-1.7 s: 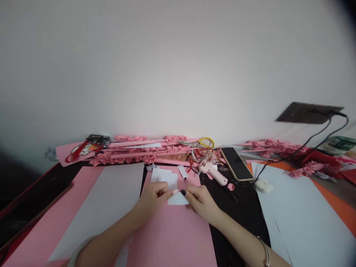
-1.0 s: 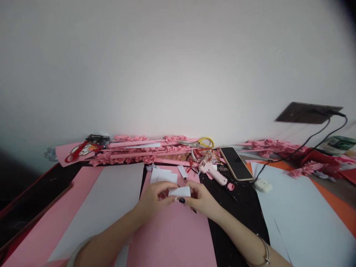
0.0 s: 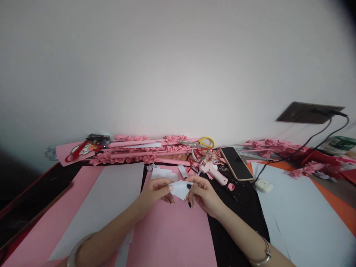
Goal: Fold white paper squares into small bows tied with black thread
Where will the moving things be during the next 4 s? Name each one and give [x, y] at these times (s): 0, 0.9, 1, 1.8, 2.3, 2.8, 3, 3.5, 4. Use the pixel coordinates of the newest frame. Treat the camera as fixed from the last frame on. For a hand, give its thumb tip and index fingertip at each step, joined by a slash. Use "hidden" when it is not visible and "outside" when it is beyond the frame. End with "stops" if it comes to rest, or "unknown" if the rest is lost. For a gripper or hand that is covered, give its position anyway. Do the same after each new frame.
white paper square: [180, 189] [178, 188] [178, 188] [180, 185] [178, 181] [178, 187] stops
left hand: [174, 187]/[179, 187] [176, 188]/[181, 189] [175, 186]/[180, 184] [173, 187]/[177, 179] [173, 183]/[177, 185] [176, 191]/[171, 199] [176, 191]/[164, 198] [175, 187]/[176, 196] [174, 189]/[169, 200]
right hand: [189, 185]/[185, 184] [185, 186]/[184, 188] [186, 186]/[183, 187] [192, 188]/[186, 180] [186, 185]/[184, 190] [182, 193]/[188, 199] [183, 190]/[192, 198] [184, 192]/[191, 195] [184, 191]/[183, 179]

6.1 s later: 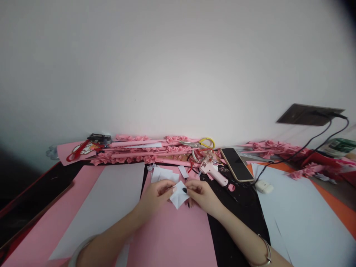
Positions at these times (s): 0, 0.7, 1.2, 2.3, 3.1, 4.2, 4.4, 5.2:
white paper square: [179, 195] [180, 192] [181, 195] [180, 186] [180, 186] [179, 191] [179, 193] [183, 186]
left hand: [176, 189]/[180, 189] [176, 190]/[177, 196] [175, 193]/[182, 193] [175, 188]/[173, 195] [172, 181]/[178, 182] [181, 194]/[175, 205] [182, 198]/[177, 209] [179, 194]/[184, 193]
right hand: [184, 189]/[182, 192] [184, 201]/[181, 193] [185, 198]/[183, 195] [186, 189]/[192, 197] [188, 188]/[185, 195] [184, 196]/[187, 201] [183, 197]/[185, 205] [190, 188]/[192, 200]

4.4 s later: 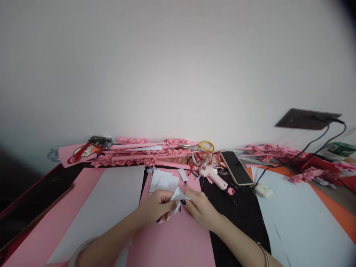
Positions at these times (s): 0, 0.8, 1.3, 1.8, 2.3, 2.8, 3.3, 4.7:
white paper square: [179, 197] [182, 190] [180, 197] [180, 199] [180, 200] [181, 202] [180, 199] [178, 191]
left hand: [182, 202]/[176, 213] [179, 197]/[184, 197] [175, 192]/[172, 208] [175, 199]/[178, 207] [179, 200]/[175, 211] [177, 197]/[173, 211] [177, 194]/[176, 205] [177, 192]/[177, 189]
right hand: [183, 201]/[185, 209] [190, 192]/[191, 204] [185, 201]/[186, 215] [184, 201]/[185, 217] [184, 202]/[184, 218] [182, 204]/[184, 220] [180, 200]/[178, 215] [182, 198]/[183, 212]

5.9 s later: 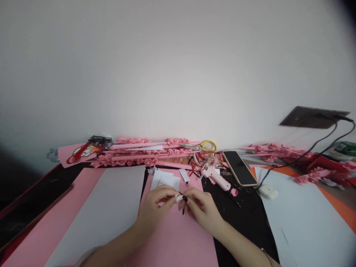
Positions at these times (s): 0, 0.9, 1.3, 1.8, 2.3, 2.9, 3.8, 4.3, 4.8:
white paper square: [180, 198] [178, 199] [180, 195] [182, 198] [179, 199] [180, 204] [183, 205] [182, 200] [182, 197]
left hand: [178, 197]/[181, 200] [178, 195]/[179, 201] [178, 199]/[182, 198] [184, 201]/[187, 202] [183, 200]/[181, 206] [180, 204]/[183, 212] [182, 203]/[180, 212] [181, 198]/[178, 209] [182, 196]/[180, 205]
right hand: [186, 198]/[181, 203] [184, 200]/[182, 208] [185, 194]/[185, 205] [186, 193]/[190, 208] [186, 197]/[192, 210] [184, 204]/[191, 212] [185, 199]/[194, 211] [185, 196]/[192, 209] [190, 194]/[192, 205]

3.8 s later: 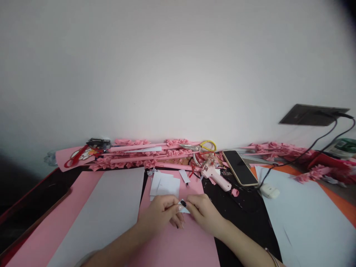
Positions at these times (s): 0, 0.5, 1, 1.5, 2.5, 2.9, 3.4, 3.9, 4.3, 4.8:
white paper square: [183, 207] [182, 203] [182, 200] [183, 204] [183, 208] [183, 207] [185, 209] [185, 211] [184, 212] [182, 209]
left hand: [182, 205]/[180, 214] [181, 201]/[178, 211] [182, 198]/[180, 207] [183, 201]/[179, 211] [185, 209]/[183, 215] [183, 206]/[183, 214] [185, 209]/[183, 217] stops
right hand: [185, 201]/[195, 214] [185, 198]/[193, 211] [190, 196]/[192, 207] [185, 208]/[185, 200] [182, 200]/[189, 205] [182, 198]/[190, 201] [182, 195]/[189, 200] [182, 199]/[188, 209] [181, 202]/[192, 215] [184, 200]/[193, 212]

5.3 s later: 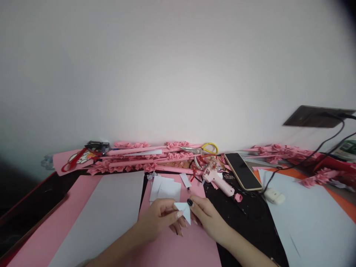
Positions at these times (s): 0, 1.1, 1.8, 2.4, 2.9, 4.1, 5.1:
white paper square: [184, 211] [182, 204] [181, 206] [178, 205] [177, 205] [182, 212] [183, 210]
left hand: [183, 212]/[186, 221] [183, 207]/[183, 214] [182, 207]/[185, 211] [182, 204]/[185, 206] [183, 206]/[183, 208] [187, 219]/[187, 226] [183, 204]/[185, 209]
right hand: [189, 200]/[193, 218] [193, 204]/[183, 193] [189, 205]/[181, 203] [190, 210]/[178, 202] [192, 210]/[177, 204] [185, 210]/[191, 224] [188, 211]/[190, 219]

